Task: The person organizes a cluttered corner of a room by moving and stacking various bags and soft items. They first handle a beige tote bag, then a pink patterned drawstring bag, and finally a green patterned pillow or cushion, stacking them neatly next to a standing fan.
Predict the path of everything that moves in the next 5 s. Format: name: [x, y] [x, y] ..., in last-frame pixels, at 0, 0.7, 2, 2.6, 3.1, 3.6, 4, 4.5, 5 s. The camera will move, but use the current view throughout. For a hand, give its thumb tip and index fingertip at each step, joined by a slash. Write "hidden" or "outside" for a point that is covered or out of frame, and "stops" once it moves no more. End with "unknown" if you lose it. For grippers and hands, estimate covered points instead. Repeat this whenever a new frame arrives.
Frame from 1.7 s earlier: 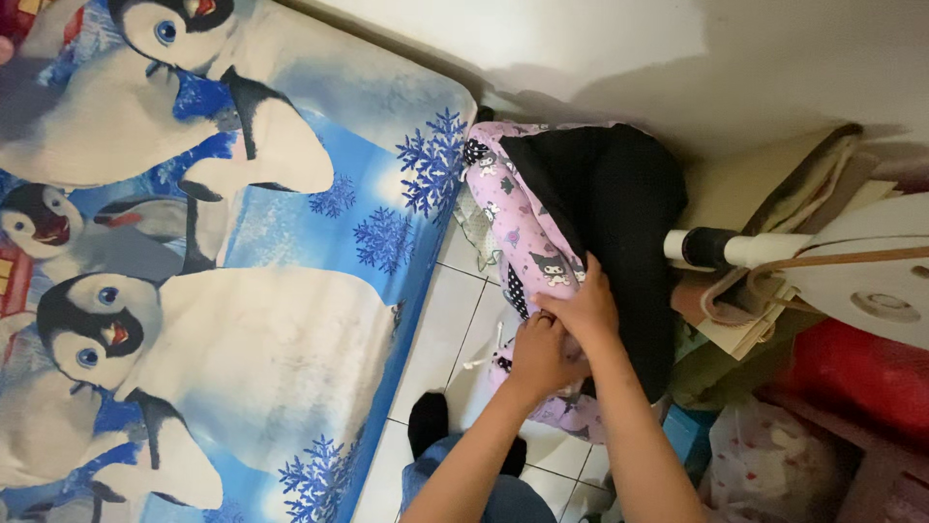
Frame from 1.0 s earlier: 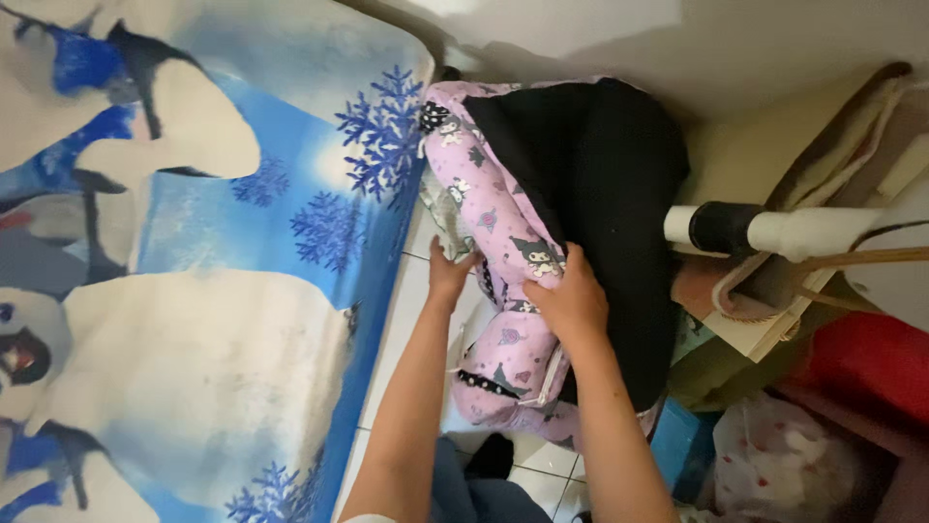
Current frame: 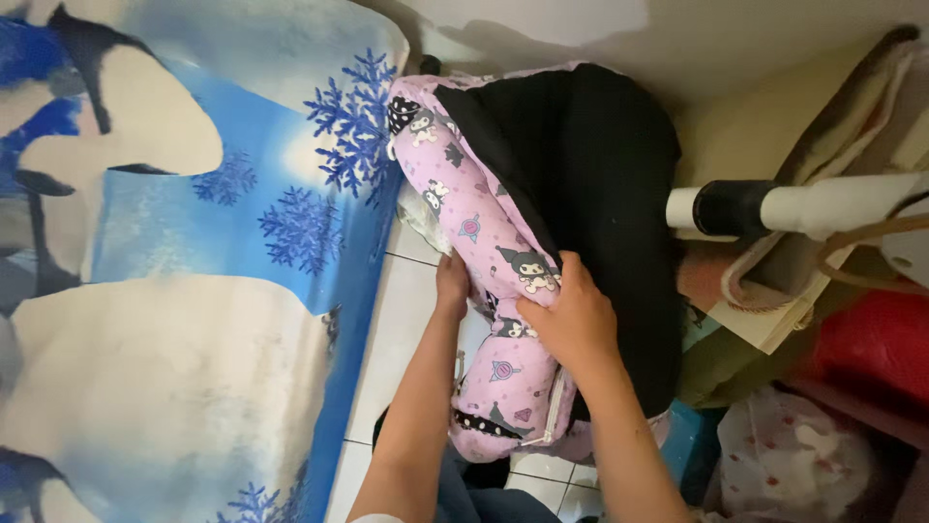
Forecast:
pink patterned padded baby bed with black base: [537, 250] [543, 286] [592, 298] [587, 287] [581, 293] [592, 363] [605, 479] outside outside
small white frilled pillow: [422, 218] [435, 262] [465, 268] [456, 258] [457, 270] [464, 300] [459, 363] [411, 415] outside
left hand: [457, 247]/[467, 254] [474, 323]/[476, 309] [438, 296]/[402, 290] [461, 303]/[456, 301] [461, 325]/[469, 320] [402, 367]/[406, 352] [320, 433]/[334, 389] outside/[170, 486] unknown
right hand: [521, 300]/[563, 252] [593, 350]/[643, 304] [667, 414]/[743, 348] [655, 405]/[722, 342] [648, 429]/[726, 360] outside/[834, 440] outside outside outside

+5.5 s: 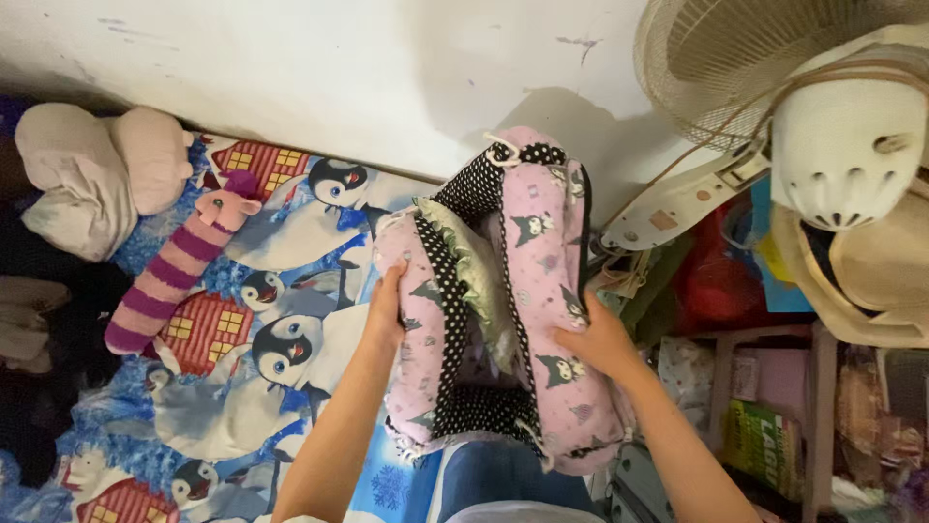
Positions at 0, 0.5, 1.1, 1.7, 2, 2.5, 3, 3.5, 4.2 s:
pink patterned padded baby bed with black base: [501, 305] [515, 292] [529, 298] [588, 343] [653, 353] [837, 388] outside outside outside
small white frilled pillow: [473, 283] [487, 246] [478, 224] [497, 270] [537, 276] [607, 229] [759, 177] hidden hidden
left hand: [403, 265]/[413, 265] [445, 272]/[434, 251] [469, 291]/[455, 269] [524, 387]/[529, 349] [614, 436]/[596, 378] [753, 457]/[731, 385] outside outside outside
right hand: [554, 334]/[588, 286] [553, 324]/[575, 280] [567, 340]/[589, 289] [636, 348]/[652, 296] [732, 365]/[751, 313] outside outside outside outside

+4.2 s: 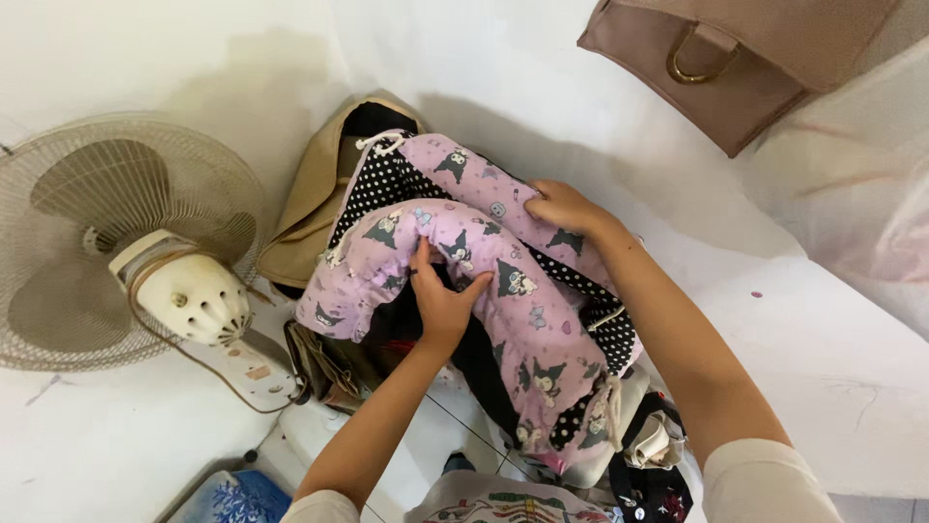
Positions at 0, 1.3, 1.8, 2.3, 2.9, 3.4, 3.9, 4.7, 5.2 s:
pink patterned padded baby bed with black base: [479, 283] [482, 280] [486, 297] [489, 299] [492, 297] [480, 293] [482, 292] stops
left hand: [489, 279]/[422, 237] [525, 219]/[481, 188] [525, 226]/[494, 207] [529, 230]/[497, 210] [517, 250]/[499, 219] [499, 278]/[495, 247] [451, 314]/[447, 297] [421, 274]/[394, 226] [423, 278]/[383, 224]
right hand: [533, 208]/[528, 200] [536, 301]/[549, 253] [566, 287]/[575, 254] [571, 287]/[582, 256] [569, 287]/[579, 257] [568, 295]/[584, 262] [567, 310]/[600, 270] [637, 338]/[644, 317] [575, 429]/[590, 410]

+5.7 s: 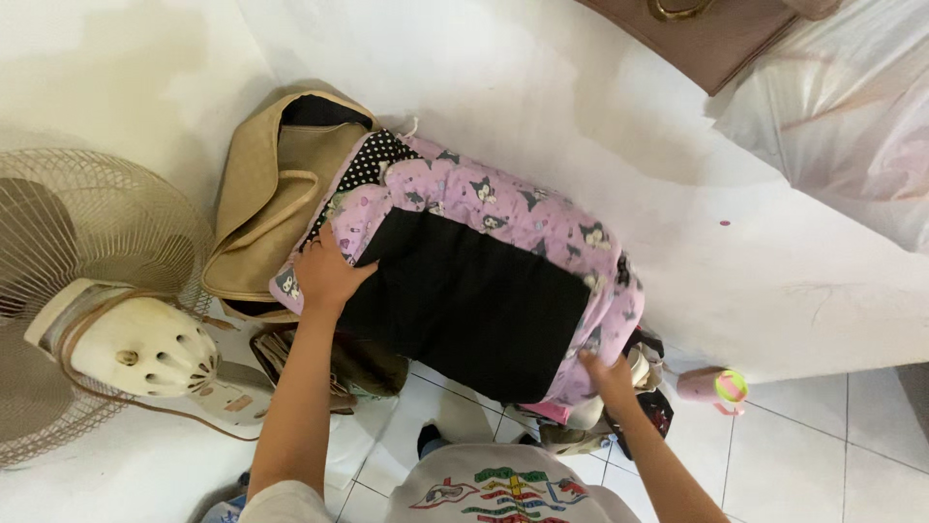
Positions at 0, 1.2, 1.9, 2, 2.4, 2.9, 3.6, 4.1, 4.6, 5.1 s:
pink patterned padded baby bed with black base: [464, 273] [459, 223] [438, 244] [437, 245] [435, 247] [437, 251] [430, 259] [432, 255] [438, 261] [441, 261]
left hand: [377, 267]/[324, 224] [350, 153]/[298, 105] [353, 181]/[314, 158] [353, 184]/[315, 161] [355, 189]/[324, 163] [361, 192]/[314, 146] [377, 206]/[339, 137] [404, 208]/[391, 155] [389, 175]/[386, 145] [386, 164]/[389, 143]
right hand: [583, 355]/[584, 354] [629, 258]/[664, 235] [551, 252]/[579, 210] [549, 255]/[573, 214] [552, 252]/[573, 218] [554, 251]/[579, 216] [528, 255]/[551, 219] [516, 257]/[534, 217] [527, 241]/[544, 204] [527, 224]/[541, 194]

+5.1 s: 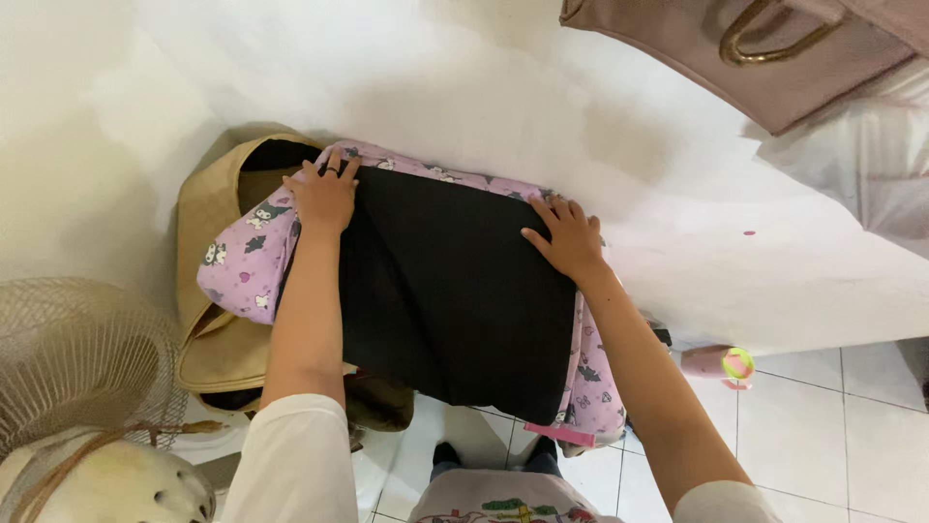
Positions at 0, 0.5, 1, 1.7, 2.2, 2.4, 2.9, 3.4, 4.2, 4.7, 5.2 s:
pink patterned padded baby bed with black base: [433, 283] [426, 290] [423, 291] [420, 286] [425, 279] [427, 275] [432, 269] stops
left hand: [355, 182]/[355, 157] [349, 184]/[352, 164] [351, 188]/[352, 169] [356, 189]/[357, 163] [372, 204]/[368, 172] [390, 224]/[386, 193] [399, 274]/[392, 246] [379, 342]/[369, 316] [338, 380]/[322, 355] [302, 418]/[289, 399] [280, 497]/[256, 479]
right hand: [524, 234]/[534, 197] [511, 223]/[518, 201] [511, 227]/[519, 206] [515, 236]/[533, 201] [512, 248]/[532, 210] [509, 253]/[530, 214] [497, 276]/[509, 234] [478, 331]/[486, 289] [453, 350]/[453, 308] [445, 350]/[435, 311] [434, 373]/[415, 340]

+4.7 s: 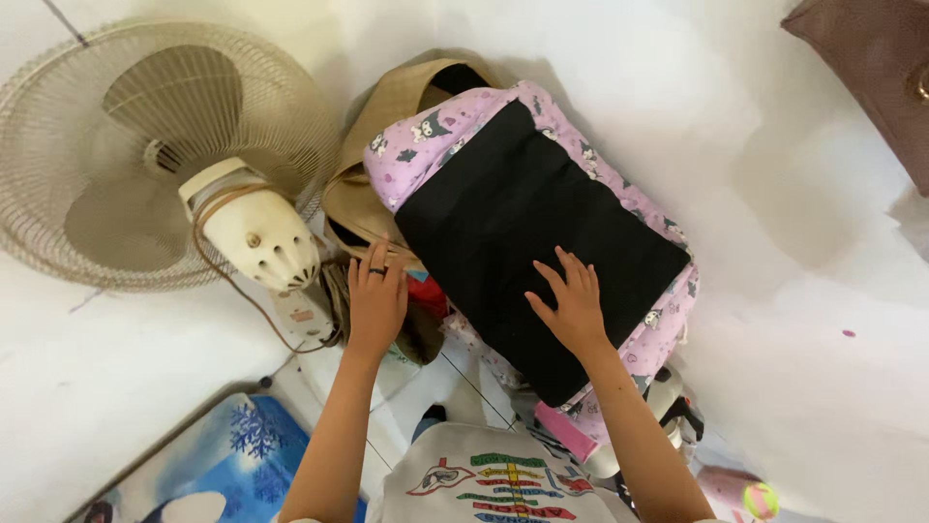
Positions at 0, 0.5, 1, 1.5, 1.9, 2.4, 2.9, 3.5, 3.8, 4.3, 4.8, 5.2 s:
bundle of folded beige and olive bags: [399, 320] [399, 320] [399, 320] [399, 320] [399, 320] [399, 320] [399, 320] [399, 320] [375, 359] [386, 367] [397, 376] [376, 355]
left hand: [403, 276]/[403, 256] [357, 319]/[352, 295] [333, 385]/[323, 365] [302, 423]/[269, 407] [252, 450]/[217, 438] [291, 443]/[258, 436] [345, 408]/[318, 403] [376, 377]/[350, 379] [370, 364]/[344, 368] [383, 392]/[361, 386] [385, 372]/[356, 364] [388, 362]/[348, 371]
right hand: [528, 296]/[539, 262] [513, 306]/[514, 272] [469, 335]/[466, 304] [406, 364]/[401, 334] [363, 383]/[356, 352] [353, 396]/[343, 358] [379, 389]/[374, 349] [399, 385]/[395, 354] [402, 377]/[399, 347] [401, 375]/[405, 351] [400, 378]/[405, 356] [396, 374]/[402, 372]

